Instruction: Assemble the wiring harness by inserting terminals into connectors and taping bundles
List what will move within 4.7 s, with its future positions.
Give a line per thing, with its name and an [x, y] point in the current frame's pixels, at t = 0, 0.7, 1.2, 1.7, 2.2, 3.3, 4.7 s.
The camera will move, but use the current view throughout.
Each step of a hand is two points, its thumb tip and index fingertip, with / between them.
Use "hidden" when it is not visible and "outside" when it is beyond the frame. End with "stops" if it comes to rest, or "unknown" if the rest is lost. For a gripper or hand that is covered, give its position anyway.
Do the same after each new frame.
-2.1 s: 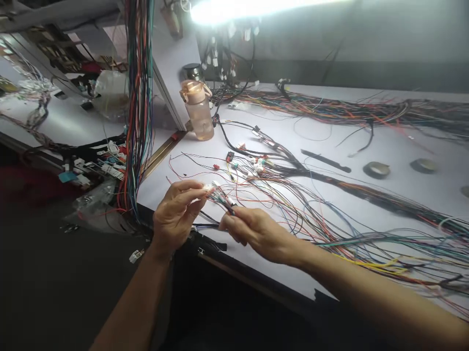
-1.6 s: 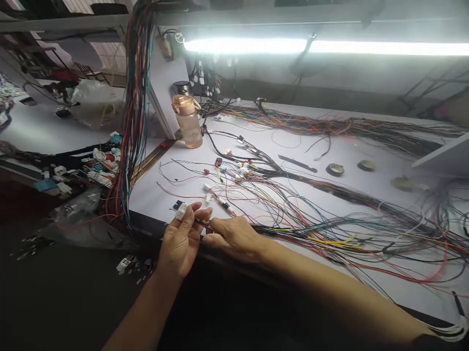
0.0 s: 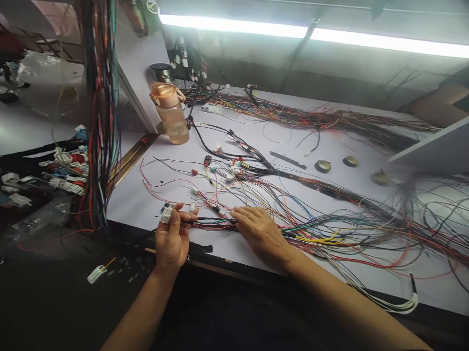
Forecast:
multicolored wire harness with white connectors: [226, 223] [250, 228] [254, 228] [259, 230] [253, 230] [241, 228] [244, 227]
right hand: [238, 224]/[230, 214] [274, 228]/[266, 218] [302, 219]/[296, 214] [289, 231]/[286, 230] [277, 210]/[274, 214] [263, 213]/[265, 219] [269, 210]/[269, 216]

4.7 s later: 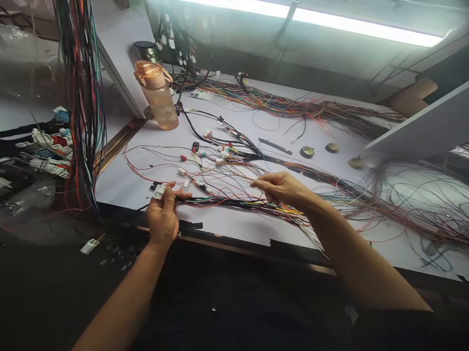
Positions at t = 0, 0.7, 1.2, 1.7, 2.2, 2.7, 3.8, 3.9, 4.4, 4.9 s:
multicolored wire harness with white connectors: [231, 203] [232, 203] [230, 203] [228, 203] [204, 209] [189, 208] [238, 208] [239, 208] [227, 209] [230, 211]
left hand: [170, 188]/[173, 185] [170, 188]/[175, 185] [173, 189]/[177, 184] [178, 191]/[179, 185] [161, 197]/[161, 187] [169, 193]/[169, 196] [157, 190]/[171, 197] [157, 190]/[171, 195] [157, 190]/[170, 196] [157, 192]/[172, 203]
right hand: [253, 186]/[254, 193] [264, 205]/[262, 216] [247, 188]/[256, 196] [243, 198]/[245, 205] [175, 195]/[185, 209] [183, 198]/[185, 191] [188, 212]/[191, 223] [189, 211]/[192, 223] [175, 237]/[174, 249] [178, 219]/[180, 228]

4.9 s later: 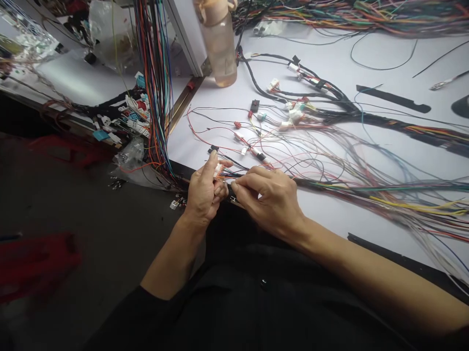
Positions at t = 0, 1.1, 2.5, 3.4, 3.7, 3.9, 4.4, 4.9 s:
multicolored wire harness with white connectors: [304, 184] [303, 184] [312, 176] [315, 178] [295, 166] [302, 174] [303, 176] [302, 178]
left hand: [217, 151]/[231, 165] [219, 155]/[235, 168] [210, 155]/[226, 162] [249, 130]/[258, 138] [238, 123]/[249, 138] [236, 121]/[246, 137] [232, 122]/[242, 138] [234, 124]/[243, 140]
right hand: [238, 183]/[238, 193] [237, 181]/[236, 192] [232, 185]/[229, 183] [248, 150]/[250, 155] [301, 168]/[304, 149] [323, 186]/[335, 180] [333, 192]/[337, 182] [329, 181]/[325, 183]

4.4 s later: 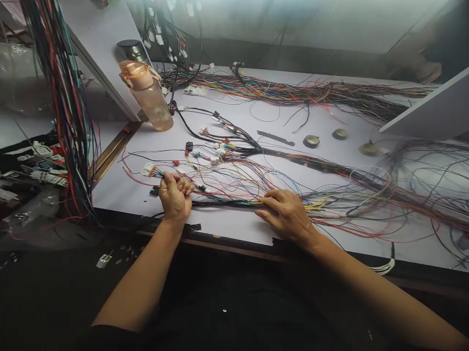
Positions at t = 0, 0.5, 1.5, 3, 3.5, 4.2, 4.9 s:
multicolored wire harness with white connectors: [231, 203] [230, 205] [213, 201] [234, 213] [231, 213] [221, 204] [231, 209]
black tape roll: [311, 141] [311, 141] [311, 141] [311, 141] [311, 141] [311, 141] [268, 155]
left hand: [162, 169]/[176, 179] [163, 171]/[177, 181] [154, 176]/[171, 187] [145, 175]/[167, 181] [162, 169]/[178, 181] [186, 169]/[187, 185] [182, 173]/[191, 182]
right hand: [255, 211]/[257, 201] [250, 203]/[251, 204] [221, 203]/[220, 202] [196, 198]/[189, 188] [180, 176]/[184, 182] [159, 150]/[162, 158] [298, 137]/[304, 139]

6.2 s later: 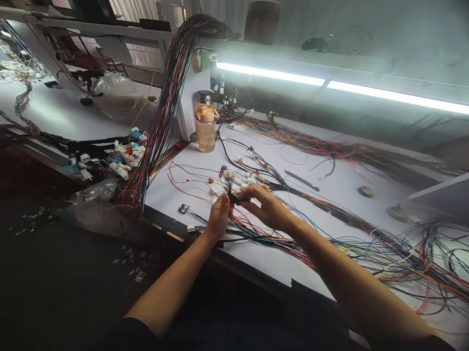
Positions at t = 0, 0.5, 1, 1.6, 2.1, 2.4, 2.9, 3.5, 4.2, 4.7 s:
black tape roll: [235, 198] [238, 197] [236, 198] [238, 196] [241, 195] [243, 200] [224, 199] [240, 199] [237, 195] [236, 196]
left hand: [225, 195]/[230, 208] [231, 197]/[235, 206] [221, 194]/[231, 206] [231, 197]/[234, 208] [234, 202]/[237, 214] [247, 211]/[246, 222] [240, 204]/[234, 210] [232, 197]/[238, 190] [231, 191]/[234, 193] [235, 196]/[238, 197]
right hand: [242, 202]/[241, 201] [243, 202]/[241, 200] [245, 203]/[244, 203] [243, 203]/[243, 201] [246, 205]/[242, 204] [244, 189]/[245, 199] [234, 203]/[238, 215] [238, 210]/[241, 215] [238, 200]/[240, 204] [232, 195]/[231, 191]

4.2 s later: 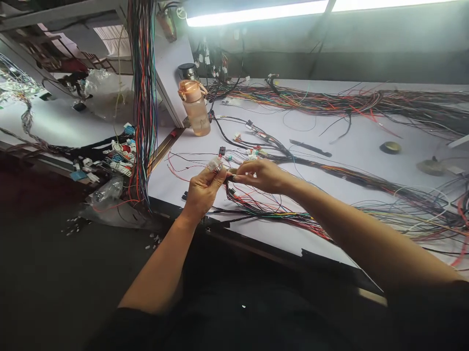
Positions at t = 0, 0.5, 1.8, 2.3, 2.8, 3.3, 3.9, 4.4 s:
multicolored wire harness with white connectors: [258, 213] [259, 212] [281, 215] [283, 216] [284, 216] [274, 216] [275, 214] [249, 209]
black tape roll: [232, 175] [229, 175] [237, 187] [225, 190] [216, 191] [232, 191] [230, 186] [224, 188]
left hand: [225, 172]/[229, 174] [228, 176]/[233, 177] [224, 183]/[224, 178] [223, 188]/[225, 186] [225, 177]/[224, 174] [217, 174]/[216, 172] [218, 187]/[217, 185] [225, 182]/[227, 181]
right hand: [235, 179]/[238, 184] [227, 176]/[228, 172] [233, 179]/[234, 182] [222, 188]/[221, 185] [227, 196]/[218, 190] [229, 183]/[232, 184] [229, 184]/[228, 184] [234, 188]/[229, 180]

